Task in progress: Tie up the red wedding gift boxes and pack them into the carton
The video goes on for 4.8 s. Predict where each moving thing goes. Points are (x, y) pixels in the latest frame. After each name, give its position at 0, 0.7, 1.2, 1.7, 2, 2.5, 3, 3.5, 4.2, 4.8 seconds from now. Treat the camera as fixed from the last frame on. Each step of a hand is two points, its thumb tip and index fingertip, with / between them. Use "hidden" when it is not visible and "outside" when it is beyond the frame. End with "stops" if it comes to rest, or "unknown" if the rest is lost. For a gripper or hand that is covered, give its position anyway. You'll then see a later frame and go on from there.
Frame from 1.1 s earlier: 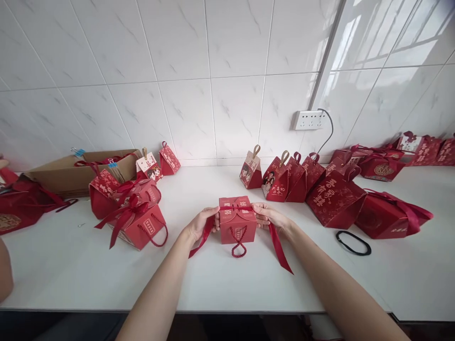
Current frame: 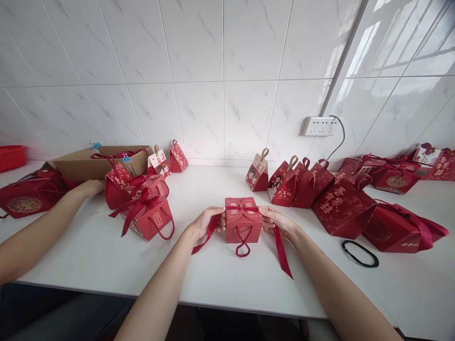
red gift box with satin ribbon and rope handles: (243, 220) (244, 220) (243, 220) (243, 221) (246, 223) (251, 223) (252, 225) (255, 228) stops
left hand: (227, 210)/(223, 220) (227, 210)/(223, 219) (227, 211)/(222, 218) (228, 209)/(222, 219) (232, 209)/(226, 219) (249, 201)/(237, 210) (243, 196)/(242, 206) (255, 197)/(260, 208) (253, 203)/(251, 213) (251, 207)/(247, 221)
right hand: (258, 209)/(269, 220) (258, 208)/(266, 219) (258, 208)/(264, 219) (258, 208)/(267, 220) (262, 210)/(273, 218) (253, 203)/(252, 209) (251, 204)/(253, 197) (252, 206)/(252, 211) stops

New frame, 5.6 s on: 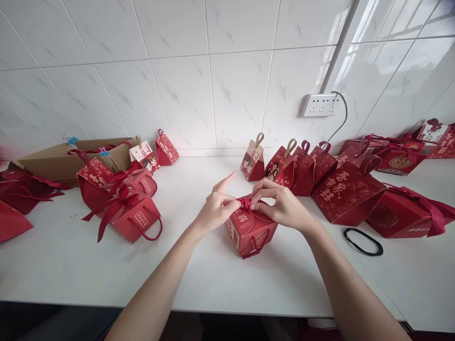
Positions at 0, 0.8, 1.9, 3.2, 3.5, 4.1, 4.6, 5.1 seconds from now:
left hand: (237, 202)/(228, 219) (240, 208)/(236, 202) (247, 210)/(246, 212) (236, 211)/(226, 219) (238, 206)/(222, 219) (247, 214)/(257, 212) (245, 215)/(247, 205) (238, 214)/(222, 223)
right hand: (252, 204)/(251, 209) (253, 206)/(255, 212) (258, 205)/(262, 211) (265, 204)/(274, 219) (267, 201)/(267, 212) (250, 187)/(250, 182) (261, 209)/(266, 210) (258, 206)/(260, 206)

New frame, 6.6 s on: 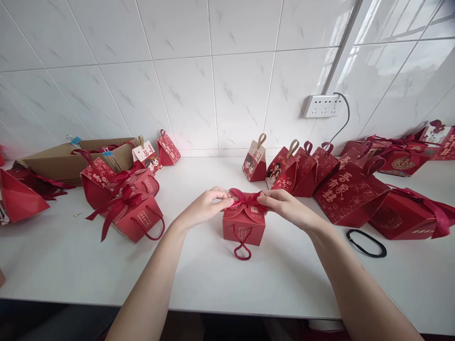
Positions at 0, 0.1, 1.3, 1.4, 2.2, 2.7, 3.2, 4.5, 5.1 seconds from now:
red gift box with satin ribbon and rope handles: (244, 220) (244, 220) (243, 223) (243, 224) (246, 227) (246, 229) (247, 232) (245, 231) (239, 223)
left hand: (235, 199)/(229, 211) (235, 199)/(228, 211) (234, 204)/(224, 215) (234, 204)/(223, 216) (234, 210)/(226, 218) (234, 214)/(226, 220) (234, 221)/(222, 225) (226, 225)/(211, 224) (230, 200)/(213, 208)
right hand: (254, 196)/(261, 209) (254, 197)/(262, 209) (253, 203)/(269, 211) (254, 204)/(271, 211) (258, 207)/(274, 212) (258, 209)/(273, 213) (258, 214)/(275, 216) (261, 212)/(269, 213) (255, 199)/(271, 211)

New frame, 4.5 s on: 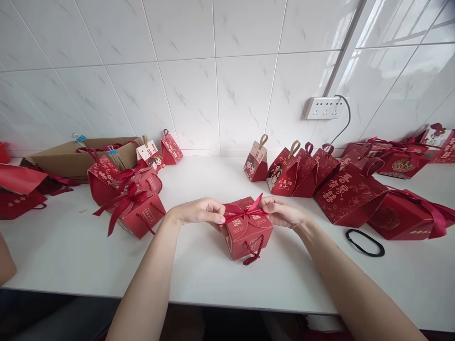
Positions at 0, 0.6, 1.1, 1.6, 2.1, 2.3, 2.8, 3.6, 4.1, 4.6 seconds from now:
red gift box with satin ribbon and rope handles: (246, 228) (240, 220) (242, 220) (244, 230) stops
left hand: (228, 222)/(214, 221) (232, 199)/(215, 206) (239, 204)/(221, 207) (251, 208)/(236, 182) (253, 211)/(234, 187) (253, 211)/(234, 188) (254, 211)/(225, 186) (253, 211)/(231, 186) (253, 211)/(232, 186) (253, 209)/(239, 189)
right hand: (262, 210)/(269, 212) (256, 198)/(272, 210) (258, 183)/(266, 195) (251, 190)/(261, 201) (254, 190)/(257, 200) (268, 177)/(265, 190) (249, 194)/(247, 195) (251, 201)/(241, 203) (255, 196)/(249, 206) (251, 197)/(247, 201)

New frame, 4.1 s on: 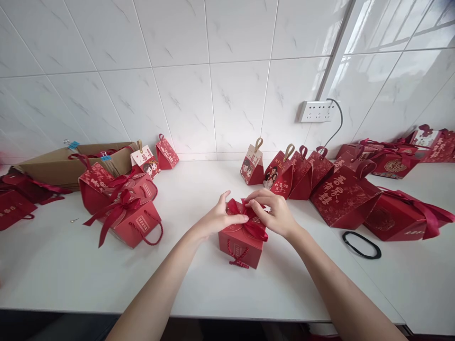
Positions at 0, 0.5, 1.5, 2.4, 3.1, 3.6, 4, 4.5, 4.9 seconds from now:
red gift box with satin ribbon and rope handles: (242, 237) (242, 237) (243, 251) (234, 190) (229, 193) (240, 200) (240, 200) (240, 196) (240, 196)
left hand: (249, 216)/(229, 191) (249, 215)/(236, 194) (248, 221)/(239, 196) (228, 188)/(211, 180) (230, 198)/(225, 181) (240, 212)/(233, 185) (230, 193)/(221, 193) (229, 194)/(226, 200) (227, 196)/(219, 205)
right hand: (251, 201)/(245, 212) (248, 202)/(243, 206) (275, 256)/(238, 201) (233, 211)/(262, 176) (249, 195)/(249, 207) (257, 187)/(256, 198) (259, 184)/(254, 195) (252, 193)/(254, 196) (258, 189)/(256, 194)

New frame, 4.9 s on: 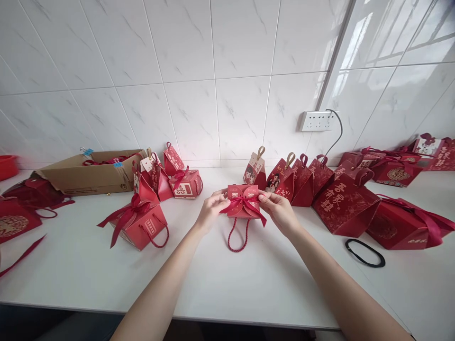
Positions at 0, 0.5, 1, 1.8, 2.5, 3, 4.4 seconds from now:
left hand: (231, 201)/(223, 210) (236, 206)/(228, 212) (237, 208)/(229, 204) (239, 211)/(231, 188) (237, 212)/(231, 185) (237, 211)/(231, 185) (236, 211)/(238, 191)
right hand: (260, 195)/(258, 200) (262, 192)/(260, 197) (254, 198)/(260, 194) (257, 196)/(260, 196) (259, 197)/(260, 195) (255, 198)/(258, 195) (257, 197)/(268, 179)

